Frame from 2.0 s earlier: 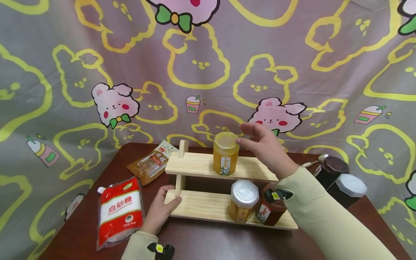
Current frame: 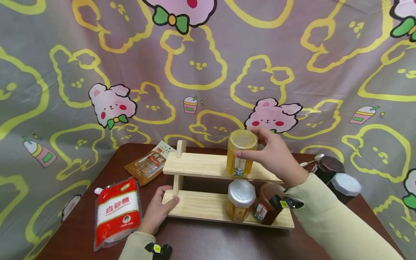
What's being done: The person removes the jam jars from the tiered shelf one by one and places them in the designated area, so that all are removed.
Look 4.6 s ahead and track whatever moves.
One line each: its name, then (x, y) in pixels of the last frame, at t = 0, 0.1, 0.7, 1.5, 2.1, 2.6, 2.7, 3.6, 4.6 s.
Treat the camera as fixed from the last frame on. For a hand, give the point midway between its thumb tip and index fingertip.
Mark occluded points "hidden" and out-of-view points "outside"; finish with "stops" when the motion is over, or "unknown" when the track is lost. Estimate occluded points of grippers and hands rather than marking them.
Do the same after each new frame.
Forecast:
yellow jam jar with clear lid: (241, 153) (242, 153) (255, 148) (280, 150) (298, 161) (315, 170) (319, 173) (340, 186) (339, 184)
right hand: (240, 142) (241, 142) (253, 137) (283, 139) (301, 148) (320, 156) (326, 161) (349, 173) (347, 170)

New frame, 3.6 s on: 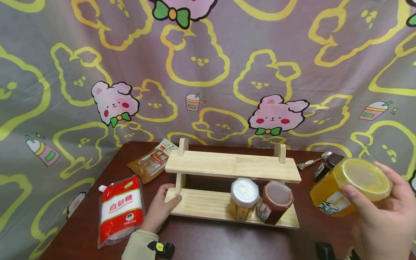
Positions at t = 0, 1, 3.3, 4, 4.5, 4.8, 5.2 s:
yellow jam jar with clear lid: hidden (355, 205) hidden (375, 213) (369, 209) (367, 207) (364, 206)

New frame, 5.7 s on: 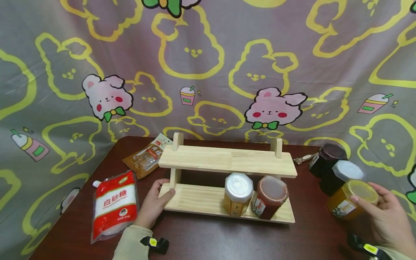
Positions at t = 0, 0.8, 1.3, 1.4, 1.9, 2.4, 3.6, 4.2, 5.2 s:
red jam jar: (269, 198) (269, 198) (269, 198) (269, 198) (269, 198) (269, 198) (270, 197) (280, 197) (302, 194)
right hand: (361, 191) (363, 183) (333, 175) (326, 176) (308, 180) (290, 187) (266, 190) (276, 189) (300, 184)

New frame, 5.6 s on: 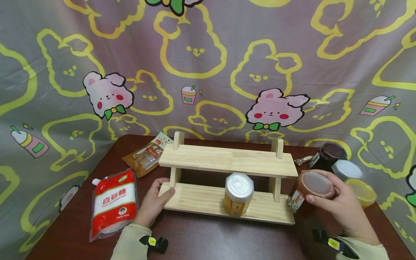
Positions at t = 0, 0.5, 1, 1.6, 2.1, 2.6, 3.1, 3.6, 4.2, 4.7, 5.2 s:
red jam jar: (311, 193) (313, 189) (309, 187) (307, 188) (306, 186) (305, 181) (304, 173) (302, 166) (300, 160) stops
right hand: (309, 182) (310, 178) (308, 177) (305, 178) (308, 174) (307, 170) (305, 161) (303, 156) (301, 151) (305, 152) (315, 161)

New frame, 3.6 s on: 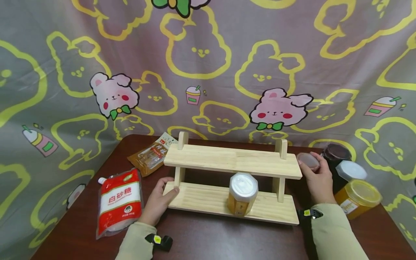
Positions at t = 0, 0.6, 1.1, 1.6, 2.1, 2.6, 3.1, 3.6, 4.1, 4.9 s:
right hand: (307, 156) (305, 152) (309, 152) (319, 162) (326, 161) (304, 167) (274, 189) (257, 197) (242, 197) (241, 196)

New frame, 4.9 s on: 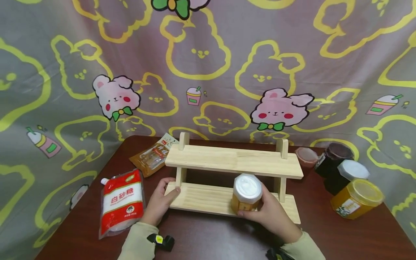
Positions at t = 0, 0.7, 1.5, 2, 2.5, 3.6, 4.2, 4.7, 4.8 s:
orange jam jar with white lid: (246, 195) (252, 196) (268, 199) (277, 202) (287, 206) (310, 208) (327, 206) (323, 207) (322, 207)
right hand: (242, 196) (248, 199) (263, 204) (273, 206) (282, 209) (305, 211) (319, 208) (315, 207) (314, 207)

